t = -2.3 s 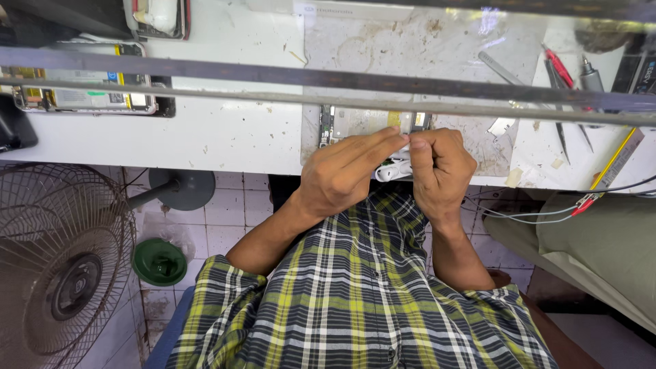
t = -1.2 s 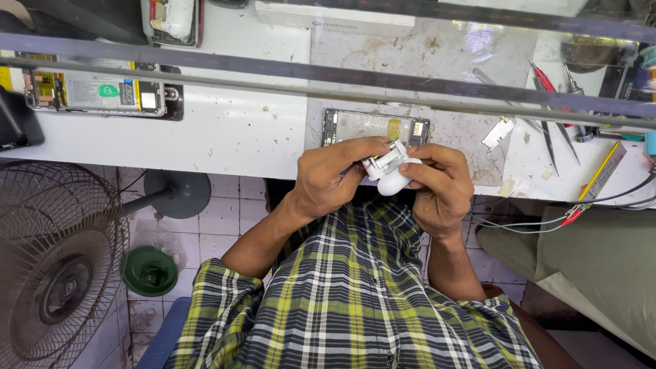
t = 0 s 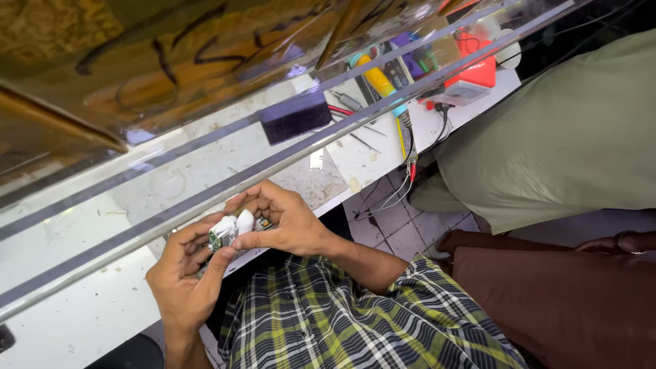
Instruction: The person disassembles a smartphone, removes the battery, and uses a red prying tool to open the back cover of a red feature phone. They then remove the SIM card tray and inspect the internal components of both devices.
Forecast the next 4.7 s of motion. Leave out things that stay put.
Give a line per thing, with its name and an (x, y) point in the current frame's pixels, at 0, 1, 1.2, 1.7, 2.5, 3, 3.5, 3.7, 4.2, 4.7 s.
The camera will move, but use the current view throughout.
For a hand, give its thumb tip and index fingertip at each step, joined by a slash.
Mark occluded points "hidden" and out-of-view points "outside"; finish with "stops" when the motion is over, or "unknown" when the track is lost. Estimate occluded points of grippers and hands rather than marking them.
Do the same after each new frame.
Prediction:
white earbud charging case: (232, 229) (228, 231) (230, 235) (229, 239) (218, 235) (1, 291) outside outside outside outside
disassembled smartphone frame: (216, 219) (216, 219) (216, 219) (216, 219) (216, 219) (225, 222) (229, 217) stops
left hand: (229, 244)/(211, 222) (258, 230)/(239, 207) (257, 230)/(240, 209) (253, 230)/(240, 207) (261, 229)/(236, 197) (82, 235)/(47, 226) outside (18, 207)/outside outside (155, 227)/(129, 217)
right hand: (242, 241)/(235, 206) (271, 220)/(273, 196) (273, 223)/(275, 200) (273, 222)/(268, 199) (266, 211)/(258, 192) (266, 205)/(257, 193) (259, 210)/(251, 198) (257, 212)/(249, 201) (256, 215)/(249, 203) (260, 218)/(253, 208)

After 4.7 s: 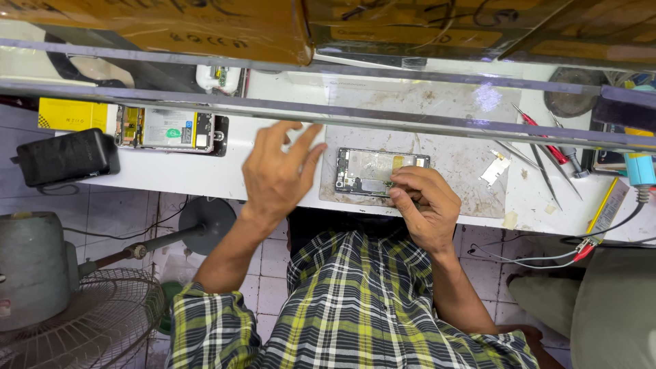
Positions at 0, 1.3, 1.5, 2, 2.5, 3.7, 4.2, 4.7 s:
disassembled smartphone frame: (382, 173) (379, 168) (376, 169) (481, 87) hidden hidden hidden hidden
red feature phone: hidden hidden (221, 88) (320, 158) (370, 153) (395, 167) (383, 157) (352, 170)
black phone back cover: hidden hidden (230, 87) (329, 156) (379, 153) (404, 167) (415, 154) (411, 153)
left hand: (323, 145)/(315, 125) outside (235, 81)/(161, 48) (296, 147)/(290, 100) (379, 168)/(349, 97) (405, 204)/(398, 135) (387, 194)/(376, 116) (339, 176)/(350, 122)
right hand: (395, 189)/(396, 178) (430, 173)/(440, 158) (382, 197)/(385, 152) (457, 108)/(525, 73) unknown

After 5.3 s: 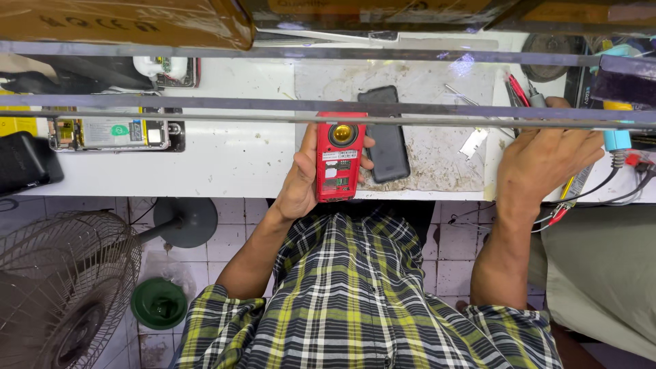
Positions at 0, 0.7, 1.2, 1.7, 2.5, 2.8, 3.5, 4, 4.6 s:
red feature phone: (339, 157) (342, 153) (347, 156) (344, 149) (365, 147) (368, 147) (375, 153) stops
gray precision screwdriver: (536, 99) (407, 178) (400, 174) (389, 172) (401, 160) (409, 161) (394, 177) (374, 184) (363, 160)
white SIM adapter tray: (330, 172) (336, 171) (340, 172) (336, 166) (357, 163) (361, 162) (365, 171) (365, 168) (366, 164)
left hand: (295, 158)/(343, 112) (297, 162)/(336, 103) (305, 171)/(336, 101) (299, 140)/(341, 98) (334, 119)/(390, 138) (337, 121)/(393, 131) (331, 132)/(399, 143) (331, 128)/(400, 140) (334, 115)/(402, 129)
right hand: (540, 123)/(552, 106) (426, 166)/(441, 165) (408, 156)/(423, 157) (373, 178)/(379, 161) (396, 164)/(406, 142) (413, 159)/(424, 146) (408, 174)/(425, 168) (374, 176)/(374, 167) (372, 167)/(360, 152)

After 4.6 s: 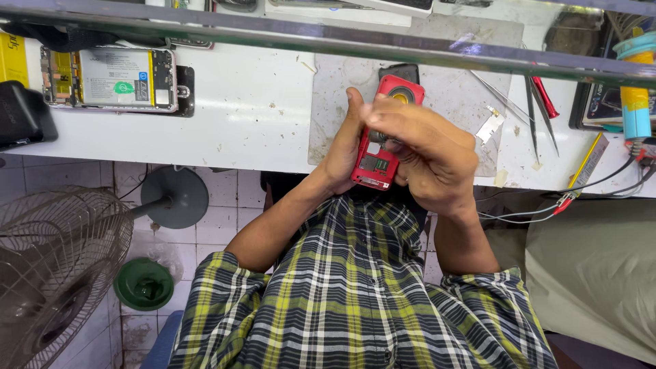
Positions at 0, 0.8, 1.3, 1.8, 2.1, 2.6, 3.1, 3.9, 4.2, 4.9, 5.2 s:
red feature phone: (386, 133) (393, 135) (379, 138) (378, 137) (378, 138) (380, 137) (401, 109) (387, 100) (364, 110) (341, 104) (356, 107)
gray precision screwdriver: (381, 137) (388, 133) (388, 132) (390, 136) (395, 147) (472, 152) (493, 151) (492, 163) (458, 155) (448, 132) (461, 111)
white SIM adapter tray: (373, 148) (383, 148) (371, 150) (370, 152) (370, 153) (372, 154) hidden hidden (359, 132) (339, 127) (352, 129)
left hand: (345, 94)/(411, 114) (360, 96)/(423, 121) (346, 96)/(406, 113) (344, 100)/(401, 114) (345, 105)/(396, 109) (342, 111)/(406, 129) (416, 143)/(403, 76) (386, 124)/(389, 96) (331, 97)/(380, 95) (296, 97)/(355, 89) (313, 96)/(375, 90)
right hand: (385, 149)/(376, 131) (400, 140)/(398, 120) (382, 157)/(387, 130) (385, 158)/(387, 131) (377, 161)/(386, 135) (474, 156)/(503, 143) (502, 152)/(525, 137) (458, 148)/(473, 131) (426, 143)/(435, 128) (422, 122)/(435, 107) (455, 118)/(464, 102)

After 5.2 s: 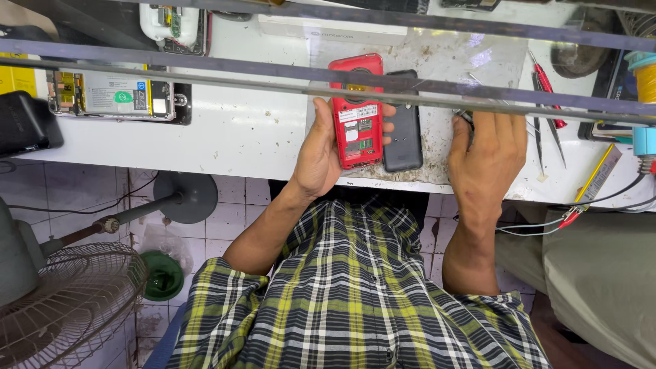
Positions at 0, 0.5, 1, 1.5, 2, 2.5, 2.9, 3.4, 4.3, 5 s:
red feature phone: (358, 112) (365, 116) (377, 117) (371, 110) (419, 77) (365, 93) (377, 110) (329, 114) stops
gray precision screwdriver: (464, 117) (484, 123) (484, 123) (484, 123) (484, 123) (484, 123) (484, 123) (484, 123) (484, 123) (453, 159)
white SIM adapter tray: (352, 134) (355, 131) (357, 134) (360, 138) (411, 129) stops
left hand: (314, 101)/(377, 94) (316, 116)/(373, 91) (337, 125)/(376, 94) (339, 114)/(382, 81) (405, 114)/(418, 73) (341, 96)/(371, 70) (364, 118)/(375, 91) (356, 143)/(301, 61) (359, 141)/(314, 63) (359, 143)/(323, 70)
right hand: (460, 123)/(470, 107) (342, 167)/(360, 133) (356, 167)/(371, 130) (361, 164)/(374, 140) (425, 151)/(429, 124) (388, 167)/(422, 128) (381, 171)/(392, 141) (531, 143)/(540, 132) (554, 150)/(633, 117) (446, 169)/(467, 157)

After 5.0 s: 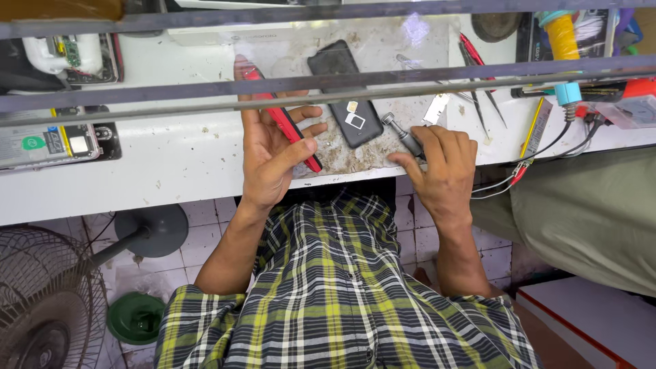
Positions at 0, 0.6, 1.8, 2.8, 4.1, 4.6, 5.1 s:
red feature phone: (280, 115) (285, 118) (296, 116) (289, 112) stops
gray precision screwdriver: (407, 139) (482, 86) stops
thin metal prying plate: (436, 109) (441, 103) hidden (327, 163) (324, 159) (330, 162) (323, 162)
left hand: (311, 142)/(259, 73) (313, 143)/(251, 73) (323, 138)/(258, 61) (312, 128)/(241, 70) (315, 129)/(243, 75) (314, 128)/(246, 72) (317, 131)/(239, 74)
right hand: (402, 150)/(419, 135) (430, 120)/(446, 121) (473, 50)/(481, 42) (344, 165)/(350, 153) (338, 155)/(347, 155) (343, 159)/(356, 153) (337, 161)/(347, 158)

